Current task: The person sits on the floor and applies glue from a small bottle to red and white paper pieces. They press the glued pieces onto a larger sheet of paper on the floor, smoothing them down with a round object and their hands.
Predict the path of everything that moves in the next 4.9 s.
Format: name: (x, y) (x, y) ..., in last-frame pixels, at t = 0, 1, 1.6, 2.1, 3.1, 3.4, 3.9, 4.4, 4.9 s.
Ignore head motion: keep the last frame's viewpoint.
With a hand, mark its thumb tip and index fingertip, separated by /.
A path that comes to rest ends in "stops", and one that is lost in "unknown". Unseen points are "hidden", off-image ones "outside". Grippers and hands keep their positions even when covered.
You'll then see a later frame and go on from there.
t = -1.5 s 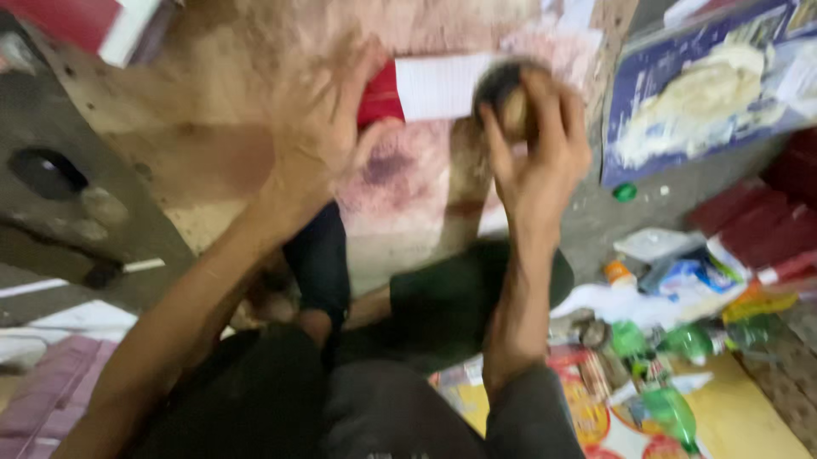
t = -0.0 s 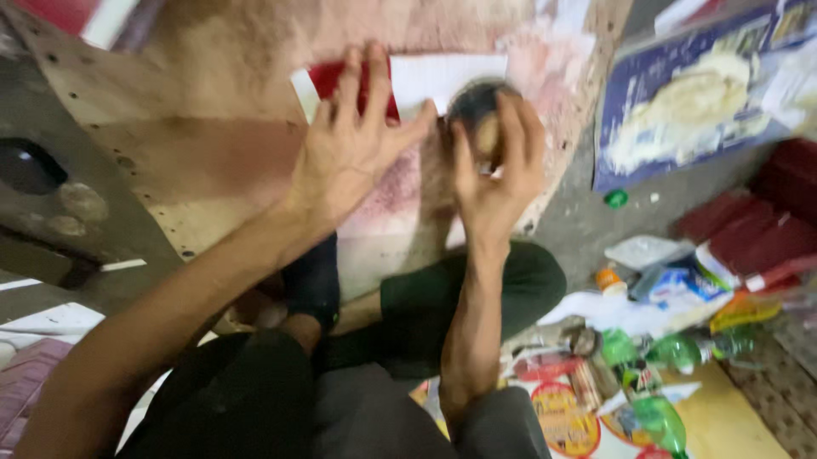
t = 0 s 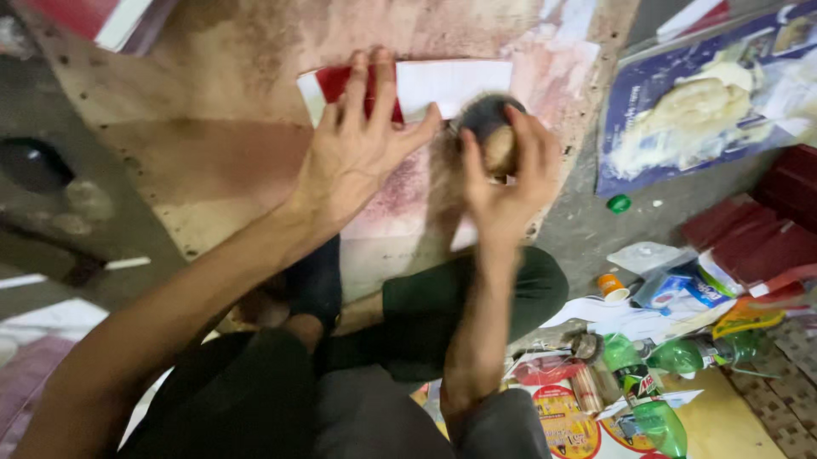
round black glue dabber with wooden handle: (494, 136) (504, 117) (601, 31) (601, 31) (601, 31) (601, 31) (601, 31) (601, 31) hidden
red and white paper strip: (408, 92) (410, 90) (413, 77) (620, 117) (619, 98) outside hidden hidden hidden
red and white paper strip: hidden hidden (464, 83) (464, 83) (410, 57) hidden hidden hidden hidden
left hand: (396, 115)/(428, 99) (391, 130)/(383, 89) (383, 106)/(389, 54) (341, 110)/(312, 40) (353, 99)/(350, 23) unknown
right hand: (491, 118)/(536, 88) (474, 116)/(556, 84) (398, 129)/(500, 50) (612, 149)/(618, 134) (610, 87)/(625, 61) outside unknown

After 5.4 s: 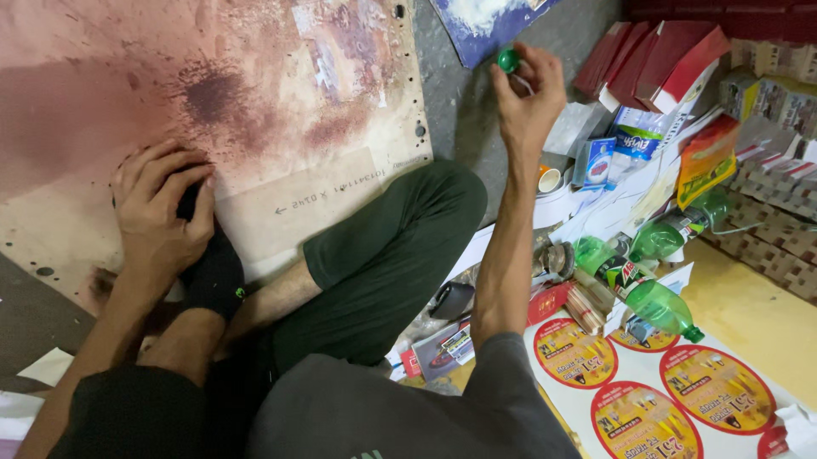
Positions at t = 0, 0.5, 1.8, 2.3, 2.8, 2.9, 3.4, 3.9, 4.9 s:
round black glue dabber with wooden handle: hidden hidden hidden hidden outside outside (488, 13) (509, 26) outside
right hand: (498, 58)/(521, 36) outside (490, 80)/(555, 57) unknown

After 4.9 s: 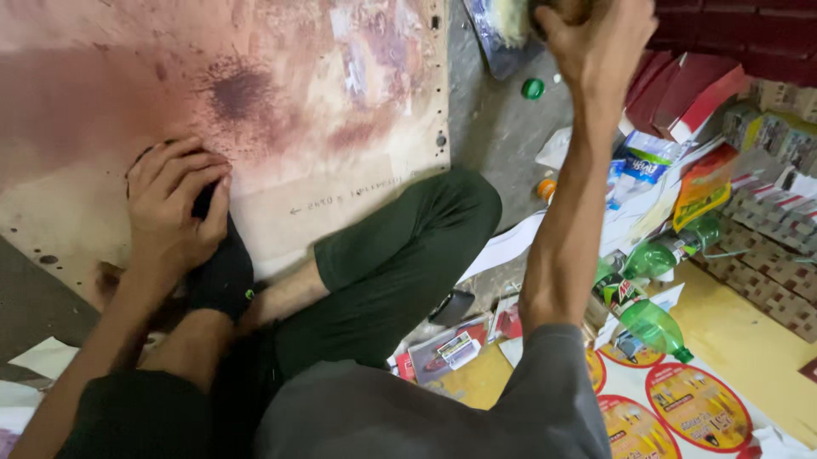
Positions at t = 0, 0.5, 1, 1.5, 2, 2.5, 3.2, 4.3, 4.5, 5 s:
round black glue dabber with wooden handle: (557, 13) (534, 16) (572, 22) (532, 26) (589, 20) (516, 36) (528, 17) (500, 23) (570, 28) outside
right hand: (542, 24)/(581, 5) outside/(582, 2) outside/(583, 2) outside/(576, 8) outside (539, 11)/(577, 3) outside/(548, 2) (516, 2)/(545, 0) (545, 24)/(554, 8) (543, 5)/(571, 1)

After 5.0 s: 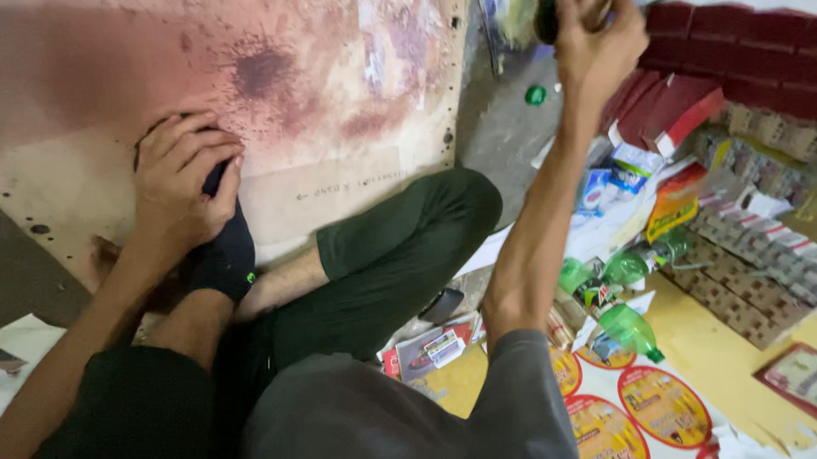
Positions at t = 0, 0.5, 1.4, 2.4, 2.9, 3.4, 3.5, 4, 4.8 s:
round black glue dabber with wooden handle: (568, 18) (561, 32) (548, 58) (514, 51) (613, 20) (613, 28) (654, 7) (672, 54) (589, 52)

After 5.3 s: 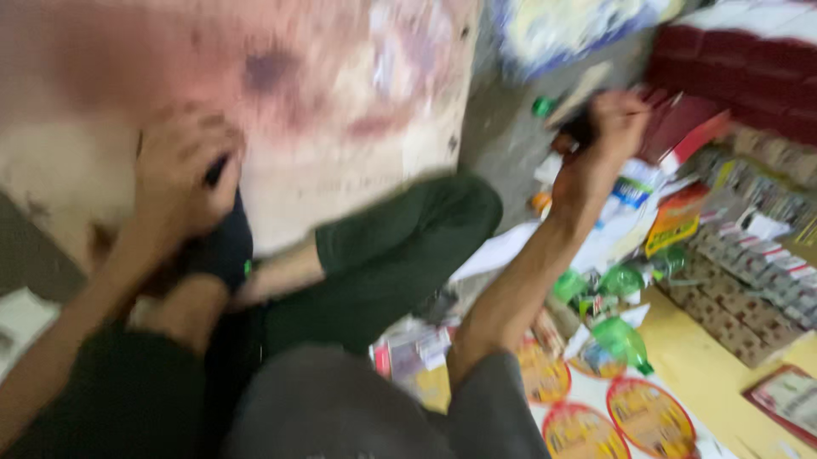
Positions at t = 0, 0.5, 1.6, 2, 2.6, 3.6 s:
round black glue dabber with wooden handle: (581, 108) (594, 134) hidden hidden hidden (534, 80)
green bottle cap: (541, 107) (541, 107) (538, 106) (550, 119) (551, 131) hidden
left hand: (233, 155)/(234, 147) (228, 147)/(227, 143) (210, 147)/(208, 147) (207, 147)/(205, 151) (208, 149)/(212, 145) (233, 144)/(232, 140)
right hand: (590, 107)/(595, 109) (633, 145)/(622, 116) (516, 107)/(590, 108) (528, 121)/(592, 128) (554, 127)/(606, 129) (547, 58)/(574, 47)

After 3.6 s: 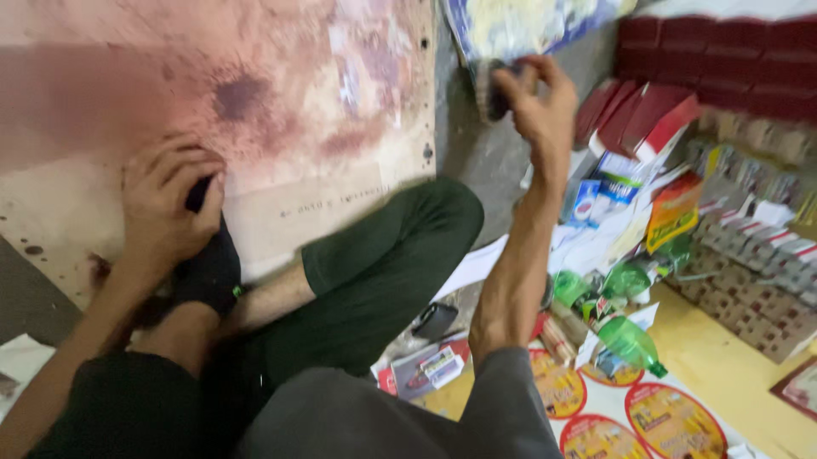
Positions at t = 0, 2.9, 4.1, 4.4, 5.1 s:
round black glue dabber with wooden handle: (506, 89) (507, 51) stops
right hand: (514, 68)/(538, 55) (275, 138)/(253, 114) (202, 90)/(233, 12) (228, 92)/(227, 58) (265, 135)/(270, 128)

